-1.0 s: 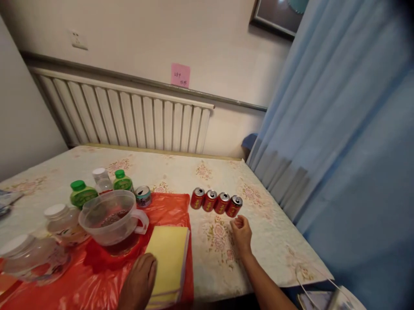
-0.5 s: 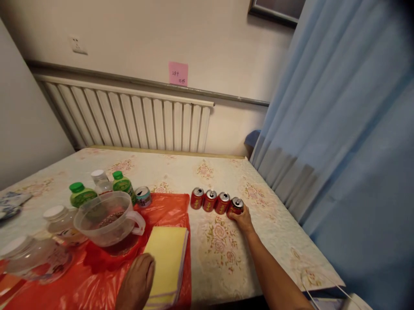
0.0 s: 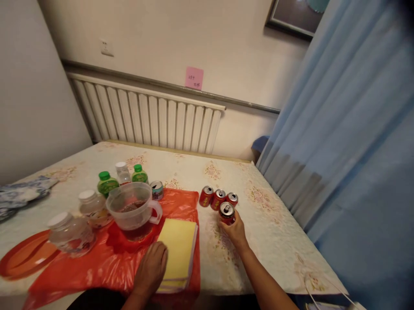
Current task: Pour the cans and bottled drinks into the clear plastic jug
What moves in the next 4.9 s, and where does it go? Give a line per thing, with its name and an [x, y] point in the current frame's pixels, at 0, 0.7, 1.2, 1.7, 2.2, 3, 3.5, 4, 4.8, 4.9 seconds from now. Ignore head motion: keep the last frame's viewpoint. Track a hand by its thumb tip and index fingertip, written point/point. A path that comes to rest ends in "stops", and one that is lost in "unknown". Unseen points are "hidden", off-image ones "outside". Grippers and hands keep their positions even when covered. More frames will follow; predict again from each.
dark red soda can: [226, 214] [151, 187] [139, 189] [139, 188] [139, 188] [154, 183] [170, 190] stops
left hand: [166, 250]/[168, 253] [160, 255]/[164, 259] [159, 256]/[164, 258] [158, 256]/[163, 259] [159, 256]/[164, 259] [159, 256]/[164, 259] [159, 255]/[165, 254] [162, 253]/[166, 253] [165, 251]/[167, 251] [166, 251]/[167, 251]
right hand: [221, 220]/[228, 207] [156, 191]/[149, 175] [143, 184]/[132, 179] [143, 184]/[131, 180] [142, 184]/[131, 181] [154, 193]/[151, 174] [165, 195]/[170, 187] [179, 207]/[180, 197] [224, 203]/[233, 198] [225, 203]/[233, 198]

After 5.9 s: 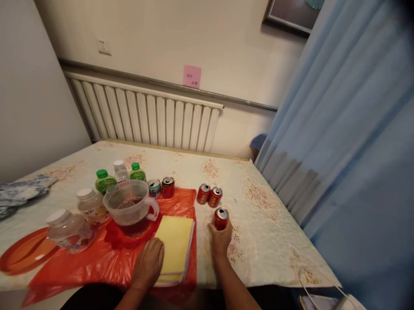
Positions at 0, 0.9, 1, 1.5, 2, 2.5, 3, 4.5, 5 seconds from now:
red soda can: [221, 219] [160, 186] [153, 186] [142, 187] [139, 186] [140, 187] [139, 187] [178, 196] [178, 196]
left hand: [163, 246]/[165, 248] [157, 252]/[161, 254] [156, 252]/[161, 254] [155, 253]/[160, 255] [155, 253]/[160, 255] [155, 252]/[160, 255] [155, 253]/[160, 255] [159, 249]/[163, 247] [161, 247]/[164, 248]
right hand: [212, 223]/[225, 216] [168, 193]/[160, 178] [163, 190]/[151, 176] [148, 183]/[138, 179] [139, 182]/[134, 179] [137, 182]/[133, 180] [134, 183]/[132, 181] [181, 203]/[186, 191] [217, 204]/[223, 195]

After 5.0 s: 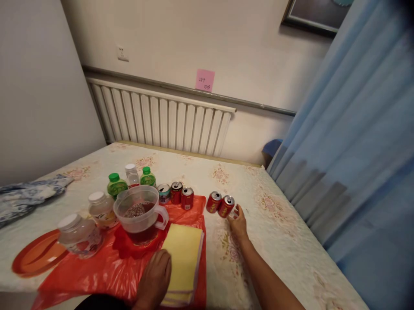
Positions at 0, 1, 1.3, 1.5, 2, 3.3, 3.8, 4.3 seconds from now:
red soda can: [226, 207] [225, 214] [209, 212] [194, 199] [164, 189] [155, 192] stops
left hand: [170, 259]/[172, 260] [169, 260]/[172, 261] [166, 261]/[171, 265] [164, 264]/[170, 266] stops
right hand: [229, 214]/[236, 205] [220, 220]/[226, 209] [205, 224]/[208, 205] [191, 209]/[188, 191] [161, 191]/[150, 181] [149, 191]/[140, 186] [149, 191]/[141, 186] [161, 198]/[150, 182]

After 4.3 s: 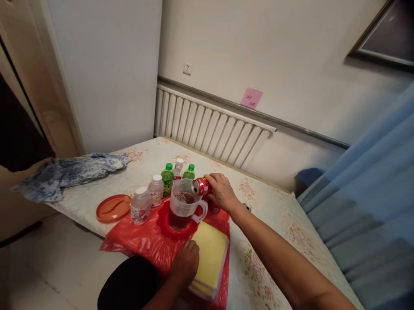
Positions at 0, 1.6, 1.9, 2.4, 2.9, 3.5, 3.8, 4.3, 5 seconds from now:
red soda can: [202, 186] [220, 213] stops
red soda can: [245, 209] [243, 212] [242, 215] [249, 236] [251, 244] [247, 246] [247, 247] [248, 251] [233, 210]
right hand: [209, 192]/[203, 176] [240, 215]/[247, 207] [239, 218]/[246, 212] [244, 239]/[255, 235] [247, 250]/[258, 239] [243, 253]/[257, 243] [243, 255]/[256, 242] [243, 259]/[252, 242] [235, 222]/[238, 204]

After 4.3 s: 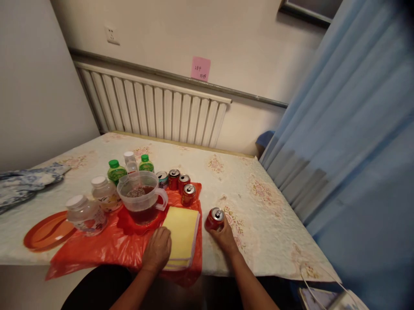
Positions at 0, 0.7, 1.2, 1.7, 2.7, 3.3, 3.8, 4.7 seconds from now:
red soda can: [215, 220] [191, 191] [159, 177] [152, 176] [148, 179] [146, 178] [145, 180] [164, 170]
right hand: [210, 228]/[217, 211] [193, 201]/[192, 184] [170, 180]/[159, 166] [159, 172]/[150, 166] [152, 172]/[144, 169] [149, 174]/[143, 169] [148, 174]/[141, 170] [168, 178]/[164, 161]

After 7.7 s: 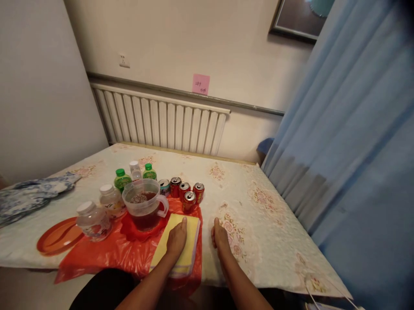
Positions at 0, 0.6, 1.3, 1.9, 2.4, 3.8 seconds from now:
red soda can: [189, 202] [189, 202] [190, 203] [181, 235] [179, 255] [181, 274]
left hand: [184, 218]/[187, 229] [182, 230]/[183, 237] [175, 248]/[177, 254] [171, 258]/[166, 229] [181, 272]/[173, 242] [183, 299]/[178, 251]
right hand: [217, 217]/[212, 235] [199, 219]/[201, 221] [185, 205]/[192, 198] [180, 245]/[181, 220] [177, 278]/[179, 235] [181, 256]/[180, 254]

